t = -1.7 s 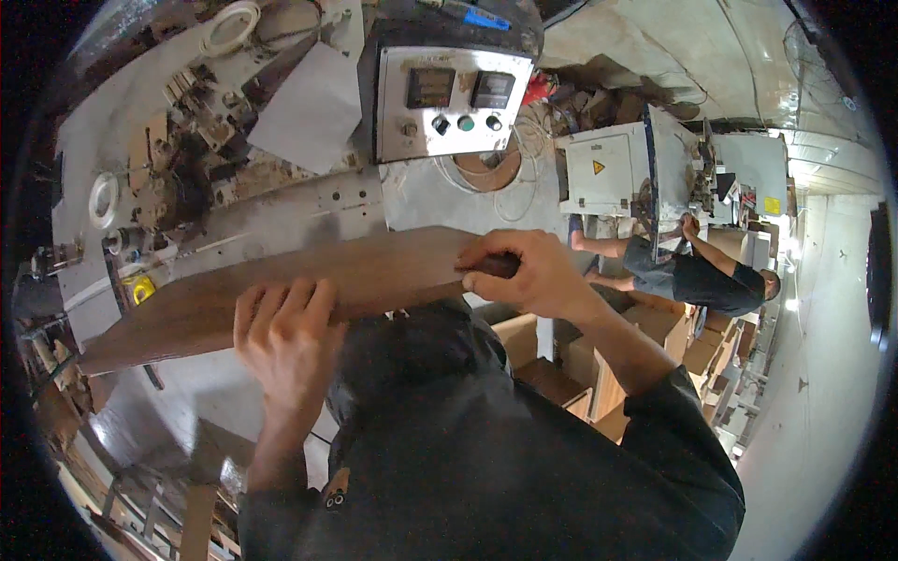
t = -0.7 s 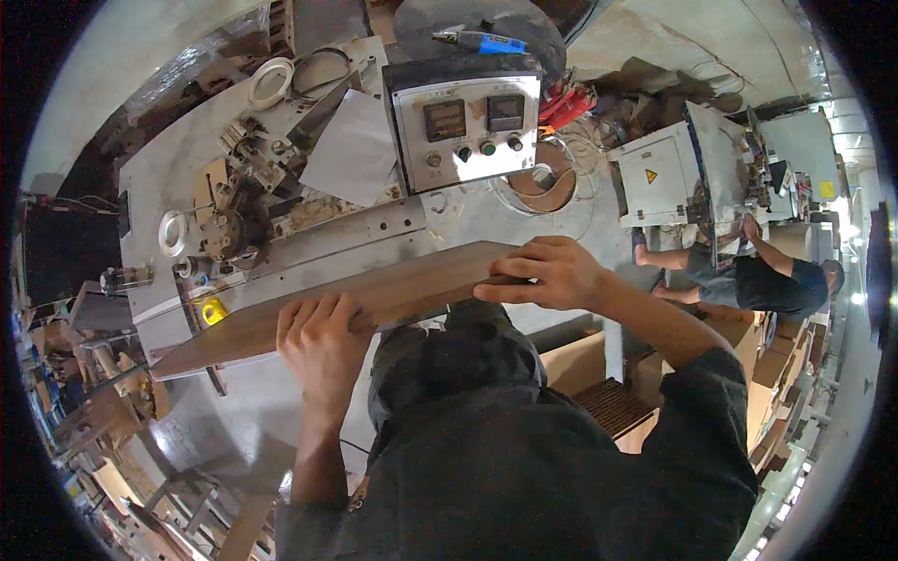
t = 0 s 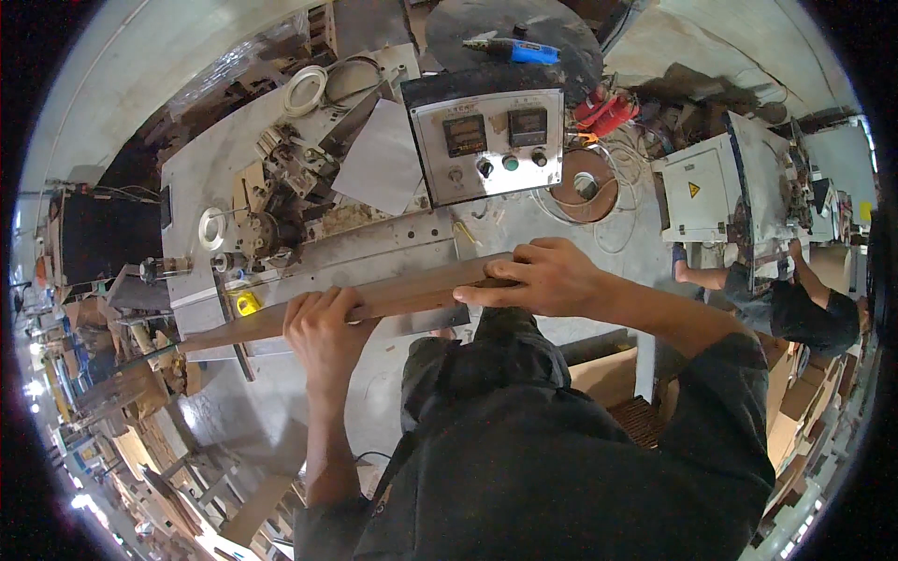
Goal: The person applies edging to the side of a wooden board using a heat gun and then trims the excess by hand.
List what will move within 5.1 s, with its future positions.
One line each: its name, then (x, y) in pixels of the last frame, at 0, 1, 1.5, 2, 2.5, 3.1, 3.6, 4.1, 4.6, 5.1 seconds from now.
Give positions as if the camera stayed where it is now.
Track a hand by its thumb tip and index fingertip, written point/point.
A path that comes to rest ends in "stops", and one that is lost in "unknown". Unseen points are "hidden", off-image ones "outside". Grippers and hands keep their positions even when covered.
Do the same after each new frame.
rounded wood-grain board: (362, 299) (358, 298) (350, 304) (347, 310) (345, 312) (301, 326) (294, 325) (342, 297) (358, 306) (356, 313)
long black sanding stick: (230, 316) (230, 316) (230, 316) (230, 316) (230, 316) (230, 316) (230, 316) (230, 316) (236, 311) (191, 378)
left hand: (364, 309)/(352, 311) (363, 303)/(352, 307) (362, 306)/(353, 311) (358, 309)/(355, 317) (370, 312)/(359, 317) (390, 314)/(369, 311) (384, 301)/(374, 288) (378, 324)/(362, 314) (243, 328)/(238, 335) (194, 380)/(201, 375)
right hand: (506, 291)/(460, 299) (500, 300)/(454, 290) (503, 299)/(472, 292) (509, 305)/(470, 299) (502, 312)/(457, 297) (512, 308)/(488, 295) (508, 271)/(474, 271) (542, 260)/(544, 238) (526, 277)/(530, 261) (513, 288)/(526, 270)

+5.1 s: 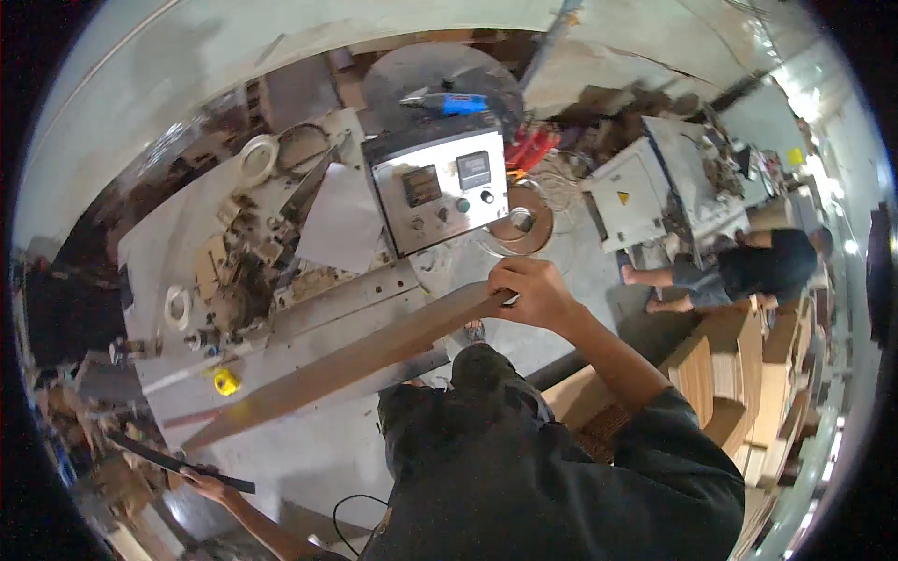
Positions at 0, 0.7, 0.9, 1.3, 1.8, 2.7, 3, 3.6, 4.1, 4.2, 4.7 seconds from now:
rounded wood-grain board: (351, 365) (367, 349) (369, 344) (367, 345) (367, 348) (367, 352) (367, 358) (375, 354) (384, 353) (397, 349) (392, 347)
long black sanding stick: (180, 464) (483, 266) (434, 300) (473, 270) (420, 311) (398, 330) (432, 305) (464, 288) (355, 363) (377, 342) (378, 343)
left hand: (183, 466)/(189, 461) (506, 328)/(495, 347) (467, 342)/(462, 369) (492, 328)/(484, 353) (440, 349)/(437, 373) (423, 364)/(426, 390) (450, 347)/(445, 369) (499, 331)/(487, 352) (381, 377)/(389, 402) (408, 370)/(411, 393) (409, 370)/(413, 396)
right hand: (491, 312)/(500, 292) (482, 307)/(484, 293) (479, 307)/(484, 289) (478, 309)/(480, 291) (478, 305)/(480, 288) (478, 310)/(478, 294) stops

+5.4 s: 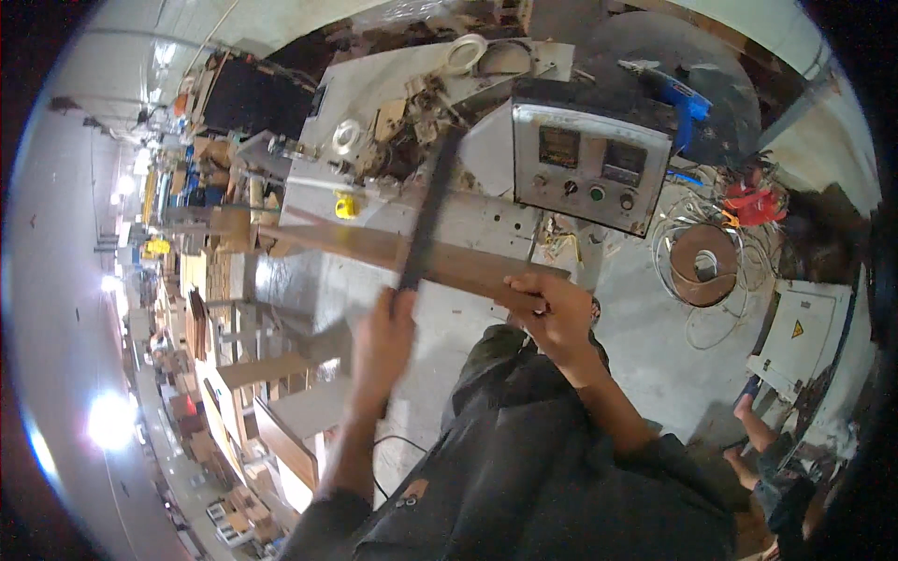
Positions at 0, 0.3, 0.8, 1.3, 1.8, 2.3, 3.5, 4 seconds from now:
rounded wood-grain board: (396, 252) (404, 251) (402, 255) (404, 246) (461, 248) (464, 247) (392, 247) (402, 248)
long black sanding stick: (418, 252) (422, 252) (482, 246) (246, 222) hidden hidden (337, 191) (337, 191)
left hand: (410, 292)/(405, 307) (411, 300)/(407, 306) (439, 307)/(426, 313) (255, 235)/(262, 241) (363, 147)/(370, 155) (361, 136)/(373, 145) (276, 219)/(295, 222) (278, 215)/(296, 211)
right hand: (510, 302)/(516, 287) (510, 305)/(515, 285) (527, 299)/(535, 286) (546, 297)/(573, 272) (532, 262)/(584, 259) (531, 259)/(574, 255) (501, 281)/(534, 259) (457, 266)/(523, 260)

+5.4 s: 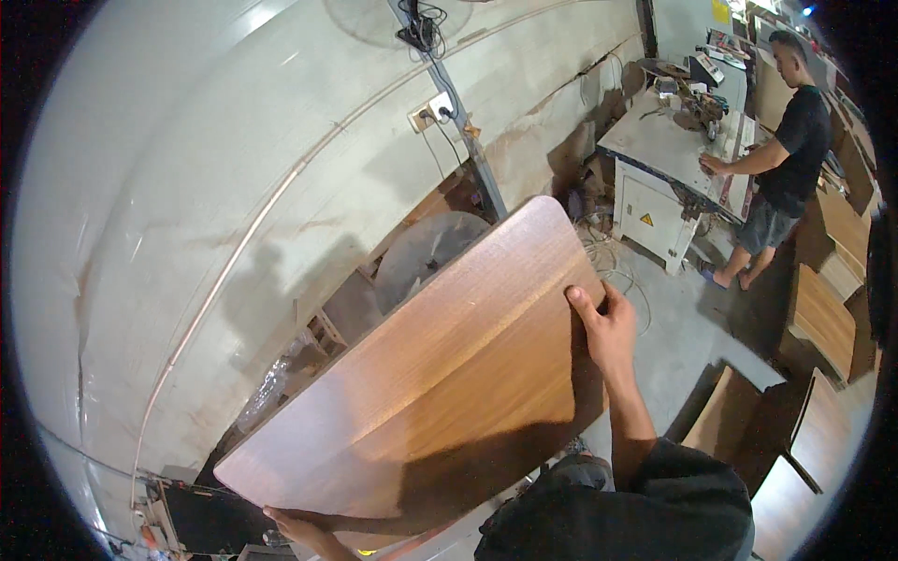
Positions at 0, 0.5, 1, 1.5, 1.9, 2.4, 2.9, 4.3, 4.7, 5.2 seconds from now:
rounded wood-grain board: (442, 386) (471, 372) (488, 378) (499, 400) (440, 509) outside outside hidden hidden hidden
left hand: (267, 510)/(274, 500) (272, 514)/(277, 503) (272, 532)/(280, 514) (290, 552)/(294, 535) outside unknown
right hand: (570, 289)/(585, 287) (604, 277)/(615, 278) (616, 278)/(621, 281) (624, 295)/(623, 291) (620, 292)/(611, 274) (345, 515)/(341, 484) outside unknown

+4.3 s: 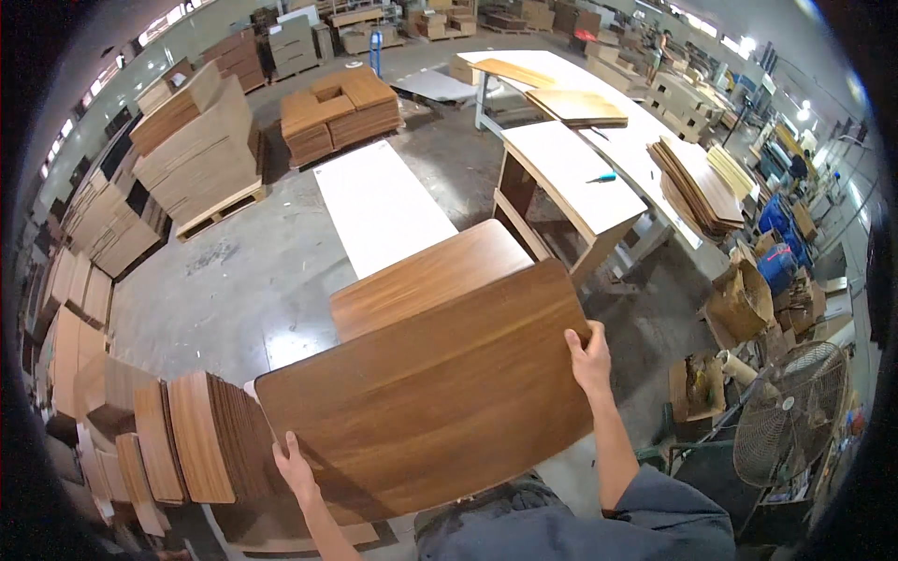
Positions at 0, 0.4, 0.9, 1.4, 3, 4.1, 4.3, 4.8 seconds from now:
rounded wood-grain board: (428, 393) (434, 314) (437, 310) (425, 313) hidden hidden hidden hidden
left hand: (288, 432)/(274, 436) (325, 354)/(313, 358) (332, 353)/(324, 364) (366, 430)/(367, 437) outside outside outside (216, 518)/(220, 518)
right hand: (570, 331)/(583, 325) (515, 276)/(528, 270) (511, 274)/(526, 262) (480, 271)/(492, 258) (296, 551)/(294, 548) (279, 536)/(285, 534) (266, 517)/(271, 516) (250, 470)/(255, 476)

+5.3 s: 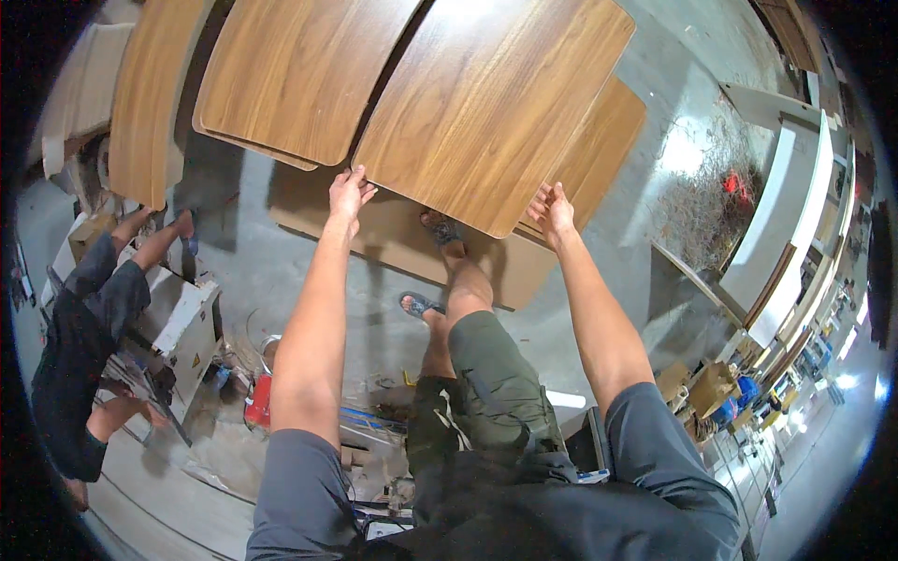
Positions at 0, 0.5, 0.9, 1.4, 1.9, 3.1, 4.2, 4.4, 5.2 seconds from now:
rounded wood-grain board: (491, 105) (498, 98) (553, 110) (93, 432) (369, 542) (450, 528) (458, 554) (457, 555) (459, 546)
left hand: (361, 166)/(362, 169) (399, 186)/(389, 182) (437, 281)/(411, 243) outside/(331, 516) (407, 500)/(411, 492) (449, 503)/(443, 496) (465, 551)/(464, 555) (466, 550)/(467, 554) (468, 550)/(471, 552)
right hand: (559, 181)/(541, 189) (599, 124)/(580, 127) (645, 144)/(639, 132) (456, 522)/(389, 442) outside (440, 559)/outside (413, 557)/outside outside (419, 558)/(411, 558)

